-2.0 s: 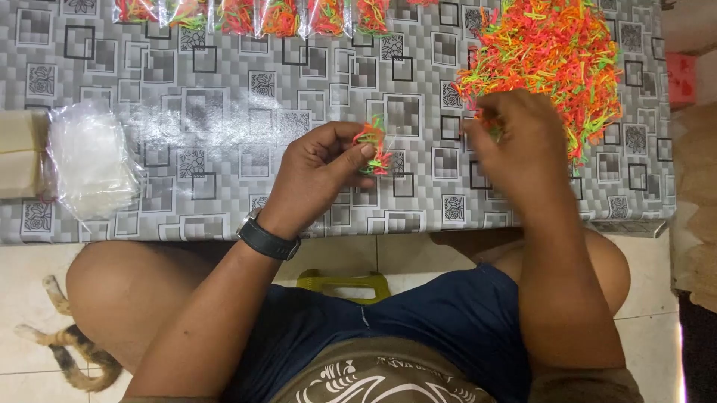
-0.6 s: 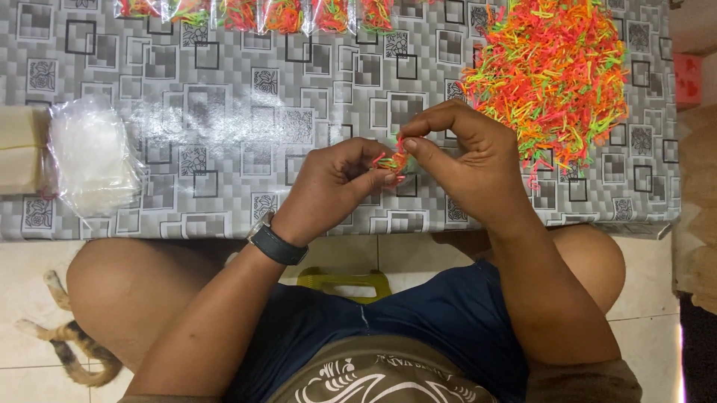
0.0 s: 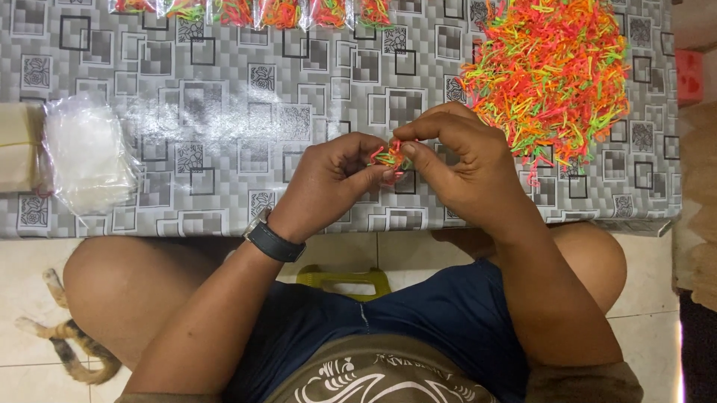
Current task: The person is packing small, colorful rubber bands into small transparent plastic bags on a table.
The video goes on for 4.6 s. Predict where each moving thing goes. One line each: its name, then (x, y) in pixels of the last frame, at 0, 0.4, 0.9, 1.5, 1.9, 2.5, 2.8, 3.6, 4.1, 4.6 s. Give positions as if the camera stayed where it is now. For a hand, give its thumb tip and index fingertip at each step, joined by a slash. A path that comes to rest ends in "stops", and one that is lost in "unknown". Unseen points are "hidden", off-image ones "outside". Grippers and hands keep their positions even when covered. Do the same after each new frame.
small clear plastic bag: (391, 159) (391, 159) (390, 160) (368, 124) (359, 106) (373, 153) (379, 153) (364, 125) (360, 118) outside
left hand: (392, 172)/(393, 157) (390, 172)/(394, 156) (392, 173)/(394, 156) (374, 143)/(371, 112) (370, 126)/(363, 85) (382, 162)/(383, 140) (386, 166)/(387, 141) (370, 130)/(364, 116) (364, 121)/(361, 108) (358, 124)/(362, 105)
right hand: (406, 146)/(400, 134) (405, 141)/(401, 131) (405, 138)/(399, 124) (411, 126)/(409, 106) (402, 133)/(402, 128) (432, 116)/(428, 103) (403, 133)/(396, 126) (381, 138)/(384, 128) (379, 132)/(379, 127) (444, 8)/(440, 10)

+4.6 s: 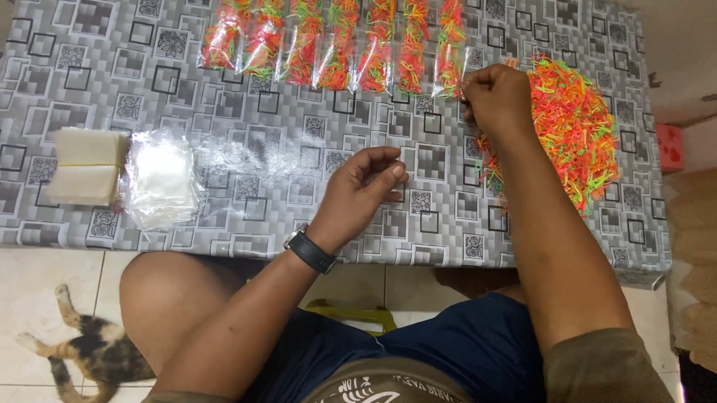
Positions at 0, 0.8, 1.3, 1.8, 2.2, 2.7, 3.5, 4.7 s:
pile of colorful rubber bands: (555, 132) (555, 132) (555, 132) (555, 132) (555, 132) (555, 132) (558, 137) (542, 150)
left hand: (398, 172)/(400, 157) (410, 183)/(407, 167) (403, 188)/(405, 166) (405, 192)/(409, 170) (408, 194)/(412, 178) (412, 198)/(415, 182) stops
right hand: (467, 85)/(464, 86) (460, 123)/(461, 110) (450, 126)/(449, 111) (450, 128)/(446, 114) (447, 129)/(454, 106) (444, 130)/(455, 102) (472, 90)/(491, 69) (614, 94)/(599, 113)

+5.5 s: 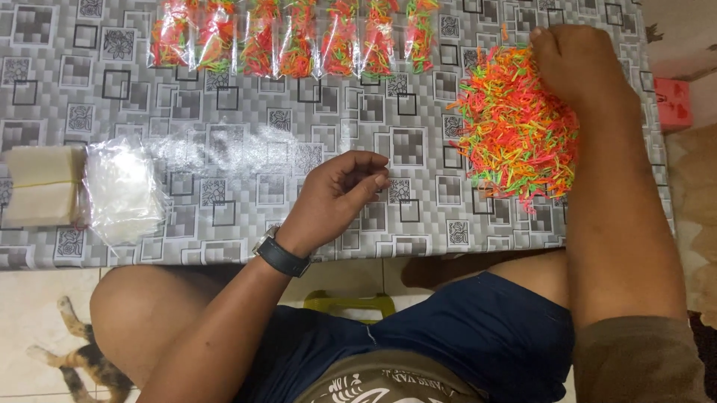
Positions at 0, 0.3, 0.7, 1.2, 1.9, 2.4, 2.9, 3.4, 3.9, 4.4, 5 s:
small clear plastic bag: hidden hidden hidden hidden (84, 180) (376, 193) (375, 180) (379, 180) (381, 184) (376, 176) (349, 172)
pile of colorful rubber bands: (520, 123) (526, 123) (526, 120) (527, 114) (528, 119) (538, 121) stops
left hand: (382, 181)/(387, 165) (381, 183)/(386, 168) (296, 194)/(299, 164) (172, 211)/(132, 167) (74, 181)/(78, 171) (362, 187)/(365, 188) (362, 180)/(370, 184) (377, 194)/(367, 136) (385, 201)/(381, 143) (375, 188)/(374, 149) (362, 177)/(348, 139)
right hand: (535, 35)/(543, 60) (491, 48)/(498, 64) (610, 105)/(626, 91) (580, 123)/(613, 107) (506, 118)/(539, 88) (368, 212)/(376, 186) (385, 184)/(390, 178) (389, 199)/(373, 178) (394, 207)/(373, 172) (401, 186)/(390, 163) (484, 151)/(497, 134)

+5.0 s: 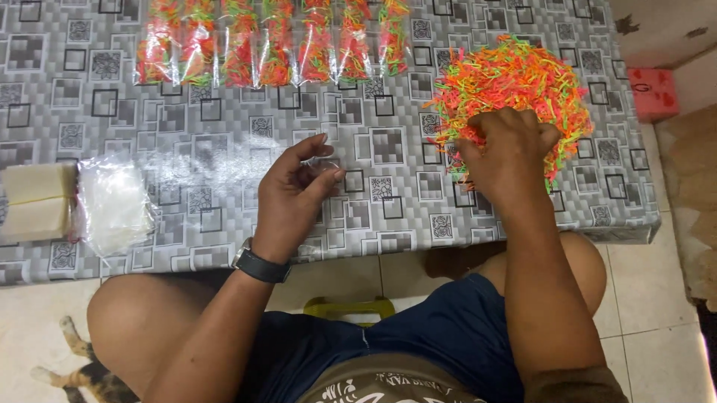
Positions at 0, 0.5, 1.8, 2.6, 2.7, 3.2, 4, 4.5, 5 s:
small clear plastic bag: (326, 170) (340, 176) (348, 182) (350, 173) stops
left hand: (339, 174)/(323, 138) (351, 184)/(341, 148) (358, 190)/(356, 156) (356, 185)/(347, 150) stops
right hand: (460, 144)/(472, 127) (507, 114)/(501, 105) (482, 150)/(500, 132) (495, 146)/(507, 137) (503, 135)/(503, 130) (490, 181)/(512, 143) (491, 128)/(509, 112) (528, 114)/(524, 102) (478, 151)/(504, 110)

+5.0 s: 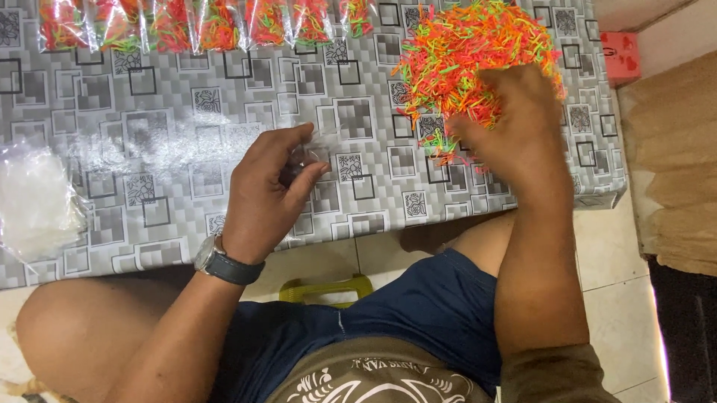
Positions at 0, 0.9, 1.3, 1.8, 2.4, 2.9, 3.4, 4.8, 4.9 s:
small clear plastic bag: (315, 150) (313, 152) (303, 102) (310, 128) (317, 136) (324, 138) (329, 140) (322, 132) (326, 131)
pinch of colorful rubber bands: hidden hidden hidden hidden (479, 73) (353, 106) (350, 129) (323, 129) (324, 127)
left hand: (323, 166)/(312, 128) (321, 165)/(308, 125) (318, 121)/(308, 65) (317, 141)/(301, 100) (330, 149)/(316, 106) (335, 153)/(320, 108) (335, 155)/(324, 109) (325, 144)/(305, 100) (323, 141)/(303, 99)
right hand: (452, 121)/(479, 75) (454, 95)/(458, 96) (441, 91)/(462, 54) (486, 78)/(489, 59) (470, 78)/(472, 63) (360, 109)/(365, 91) (355, 125)/(352, 116) (348, 143)/(344, 123) (333, 149)/(338, 138)

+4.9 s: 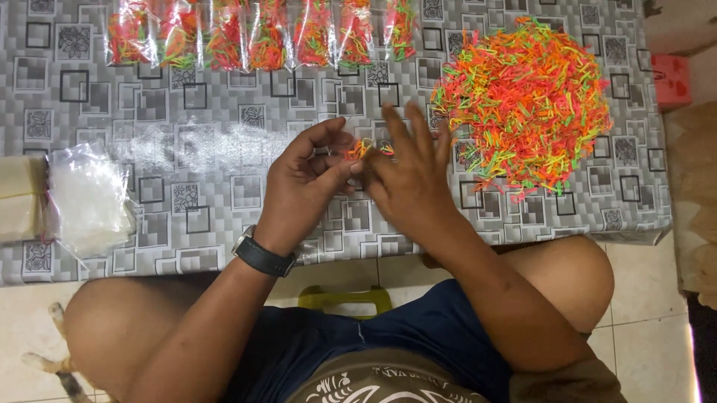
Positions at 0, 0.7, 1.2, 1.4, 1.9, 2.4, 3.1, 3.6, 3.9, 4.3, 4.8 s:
small clear plastic bag: (361, 152) (365, 164) (378, 165) (379, 165) (381, 165) (377, 167) (379, 166) (377, 158) (369, 155) (375, 158) (375, 165)
pinch of colorful rubber bands: (360, 150) (364, 166) (371, 168) (373, 169) (373, 170) (372, 170) (371, 170) hidden hidden hidden hidden
pinch of colorful rubber bands: hidden (459, 114) (396, 151) (398, 150) (395, 148) (396, 150) (400, 144) (391, 150) hidden hidden hidden
left hand: (358, 163)/(341, 121) (373, 177)/(357, 132) (377, 177)/(367, 134) (378, 177)/(368, 133) (379, 180)/(369, 138) (378, 179)/(368, 137) (376, 184)/(369, 142) (374, 182)/(365, 135) (369, 175)/(357, 128) (373, 179)/(362, 131) (380, 182)/(365, 134)
right hand: (366, 169)/(371, 159) (467, 118)/(469, 106) (405, 148)/(403, 139) (405, 151)/(406, 139) (404, 148)/(405, 138) (402, 155)/(400, 145) (405, 148)/(411, 136) (418, 130)/(412, 123) (397, 149)/(403, 100) (488, 116)/(487, 103) (475, 113)/(480, 92)

